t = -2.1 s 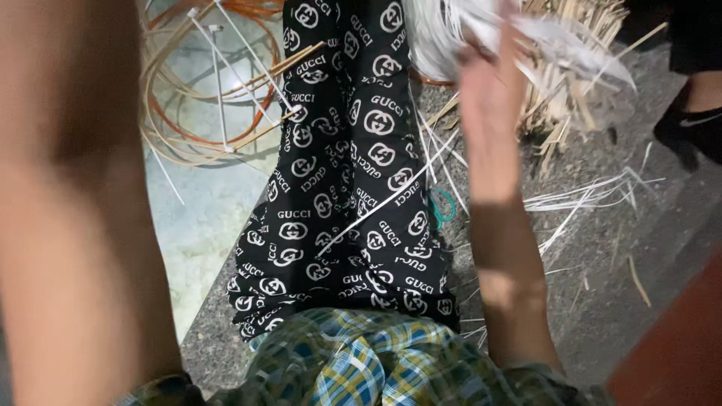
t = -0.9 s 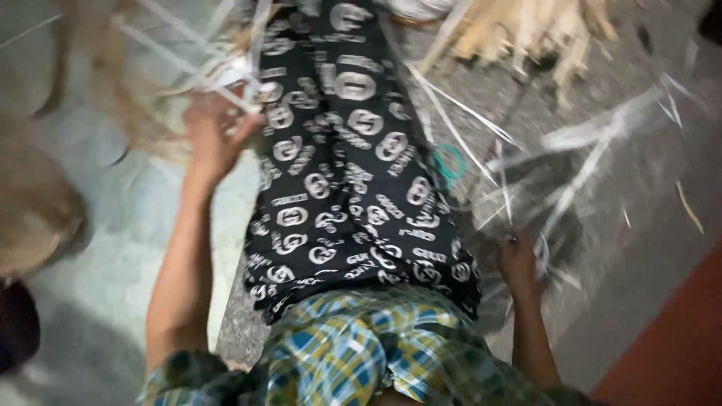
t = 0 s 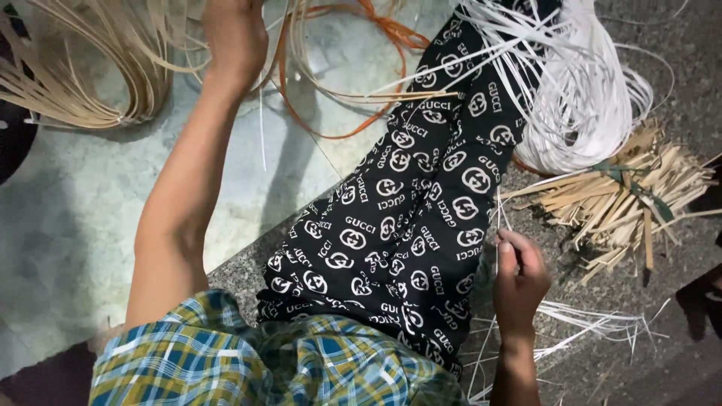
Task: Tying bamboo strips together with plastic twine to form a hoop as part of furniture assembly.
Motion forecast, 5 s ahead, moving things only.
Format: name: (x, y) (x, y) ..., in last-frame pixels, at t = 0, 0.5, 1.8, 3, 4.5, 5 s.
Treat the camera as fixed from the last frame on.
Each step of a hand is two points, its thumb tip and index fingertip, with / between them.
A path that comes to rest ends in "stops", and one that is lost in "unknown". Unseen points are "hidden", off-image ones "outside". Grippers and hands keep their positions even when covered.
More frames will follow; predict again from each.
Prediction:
small tied bundle of bent bamboo strips: (283, 47) (237, 33) (239, 34) hidden (254, 83) (239, 86)
right hand: (507, 244)/(504, 232) (509, 246)/(506, 234) (495, 249)/(490, 238) (495, 242)/(491, 232) (423, 157)/(401, 155) (437, 188)/(421, 184)

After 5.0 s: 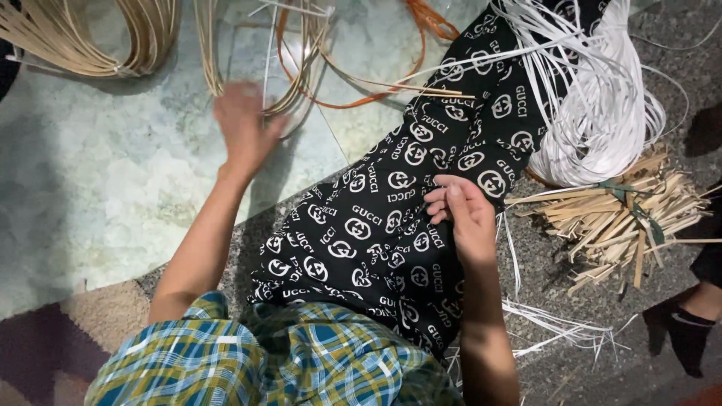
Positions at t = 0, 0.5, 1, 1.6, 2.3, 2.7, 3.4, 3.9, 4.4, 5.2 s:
small tied bundle of bent bamboo strips: (262, 51) (220, 29) outside outside stops
long curved bamboo strip: hidden hidden hidden outside (460, 115) (482, 144) (502, 141) (502, 135) stops
left hand: (271, 112)/(241, 87) (239, 76)/(251, 61) (309, 1)/outside (422, 56)/(450, 32) (482, 239)/(526, 224) (481, 266)/(517, 256) (478, 245)/(513, 253) (475, 245)/(508, 253) (483, 244)/(511, 248) (482, 238)/(509, 240)
right hand: (453, 186)/(436, 179) (468, 211)/(452, 204) (482, 228)/(468, 217) (525, 270)/(514, 256) (527, 226)/(539, 219) (531, 237)/(540, 232) (545, 254)/(548, 251) (531, 229)/(539, 223) (534, 229)/(542, 234) (520, 235)/(521, 228)

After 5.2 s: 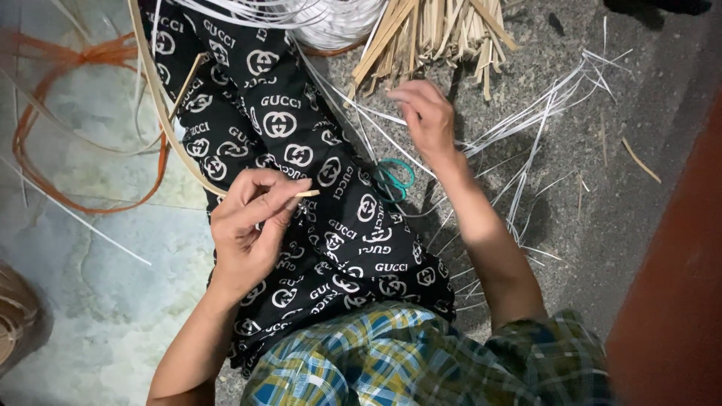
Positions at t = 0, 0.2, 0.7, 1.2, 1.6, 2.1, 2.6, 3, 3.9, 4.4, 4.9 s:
long curved bamboo strip: (169, 135) (166, 133) (159, 129) (157, 125) (155, 127) (139, 127) (118, 168) (90, 196) (128, 212) (132, 206) (110, 214)
short bamboo strip: hidden hidden hidden hidden hidden (455, 8) (439, 37) (409, 6) (242, 111) (234, 110) (221, 115)
left hand: (293, 199)/(303, 181) (291, 199)/(302, 181) (286, 200)/(293, 182) (281, 200)/(288, 182) (276, 199)/(280, 180) (267, 199)/(270, 180) (260, 202)/(262, 182) (260, 209)/(256, 186) (273, 210)/(258, 190) (279, 207)/(263, 190) (277, 209)/(257, 192)
right hand: (398, 101)/(389, 98) (399, 103)/(392, 95) (417, 84)/(414, 74) (446, 54)/(456, 44) (459, 57)/(458, 49) (442, 25)/(445, 19) (457, 73)/(462, 67) (448, 87)/(445, 76) (296, 188)/(288, 174) (287, 186)/(287, 177) (290, 192)/(292, 185)

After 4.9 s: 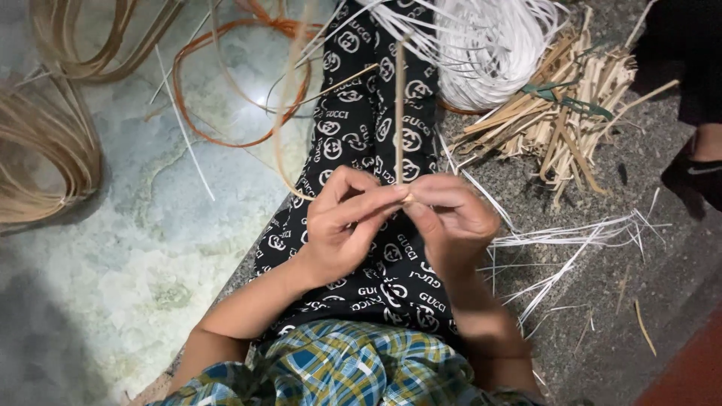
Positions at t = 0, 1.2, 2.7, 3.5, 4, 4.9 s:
long curved bamboo strip: (279, 147) (218, 135) (252, 148) (262, 156) (256, 154) (255, 150)
short bamboo strip: (399, 118) (306, 177) (348, 200) (339, 185) (336, 184) (339, 179)
long white twine strand: hidden (496, 61) (383, 129) (426, 181) (412, 180) (412, 181)
left hand: (394, 207)/(402, 186) (348, 180)/(357, 168) (401, 219)/(408, 212) (376, 188)/(383, 168) (377, 191)/(382, 172) (382, 189)/(388, 166)
right hand: (409, 199)/(416, 194) (507, 56)/(509, 63) (487, 202)/(481, 187) (419, 183)/(421, 170) (406, 182)/(408, 175) (411, 182)/(413, 175)

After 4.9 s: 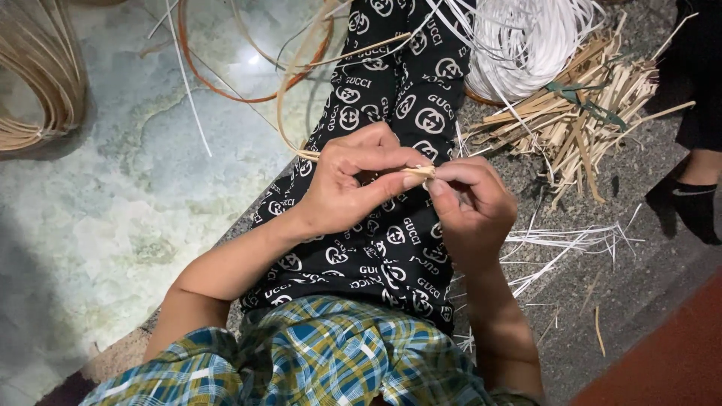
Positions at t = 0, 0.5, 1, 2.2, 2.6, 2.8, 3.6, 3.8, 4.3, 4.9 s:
long curved bamboo strip: (280, 118) (289, 114) (296, 105) (291, 98) (273, 82) (243, 82) (237, 69) (275, 63) (348, 114) (380, 99)
short bamboo strip: (363, 165) (375, 163) (379, 167) (388, 163) (383, 159) (377, 159) (371, 155) (398, 164) (482, 209) (548, 232)
long white twine strand: (438, 178) (451, 176) (468, 170) (448, 204) (442, 207) (452, 217) (452, 193) (487, 220) (475, 190) (539, 168)
left hand: (411, 183)/(424, 160) (428, 182)/(443, 160) (429, 200)/(443, 185) (445, 193)/(460, 180) (448, 193)/(458, 178) (422, 192)/(451, 179) (462, 211)/(462, 188) (496, 233)/(511, 209) (467, 211)/(483, 188) (403, 185)/(428, 186)
right hand: (435, 179)/(440, 173) (447, 180)/(453, 173) (456, 170)/(459, 170) (447, 227)/(444, 223) (432, 203)/(423, 205) (452, 230)/(442, 226) (442, 183)/(437, 187) (442, 213)/(436, 196) (435, 164)/(451, 128) (661, 176)/(651, 161)

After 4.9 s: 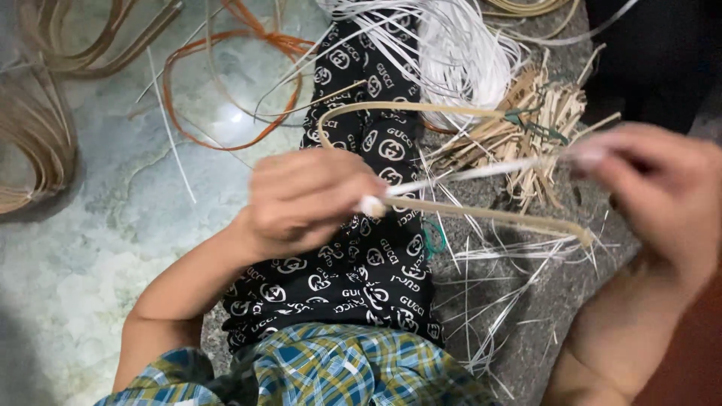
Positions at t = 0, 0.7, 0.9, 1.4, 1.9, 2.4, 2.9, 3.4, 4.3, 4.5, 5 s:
long curved bamboo strip: (325, 118) (373, 48) (373, 59) (376, 71) (358, 69) (363, 76) (371, 72) (364, 75) (374, 61) (368, 64) (382, 62)
short bamboo strip: (479, 214) (395, 27) (428, 65) (416, 76) (450, 151) (432, 122) (435, 146) (431, 134) (437, 129) (429, 131) (437, 123)
long white twine strand: (485, 171) (477, 227) (416, 144) (370, 174) (356, 147) (405, 162) (360, 149) (429, 135) (409, 100) (452, 119) (386, 167)
left hand: (355, 190)/(375, 187) (302, 84)/(309, 73) (332, 140)/(342, 124) (344, 161)/(352, 138) (352, 173)/(351, 153) (337, 167)/(344, 157) (353, 174)/(357, 154) (337, 168)/(344, 151) (339, 153)/(344, 136) (329, 152)/(331, 139) (365, 159)/(377, 137)
right hand: (582, 165)/(574, 155) (682, 281)/(686, 272) (497, 174)/(500, 154) (380, 181)/(378, 174) (355, 126)/(362, 127) (441, 147)/(437, 142) (364, 134)/(365, 133) (494, 109)/(485, 101) (494, 68)/(484, 63) (523, 109)/(517, 99) (397, 173)/(394, 163)

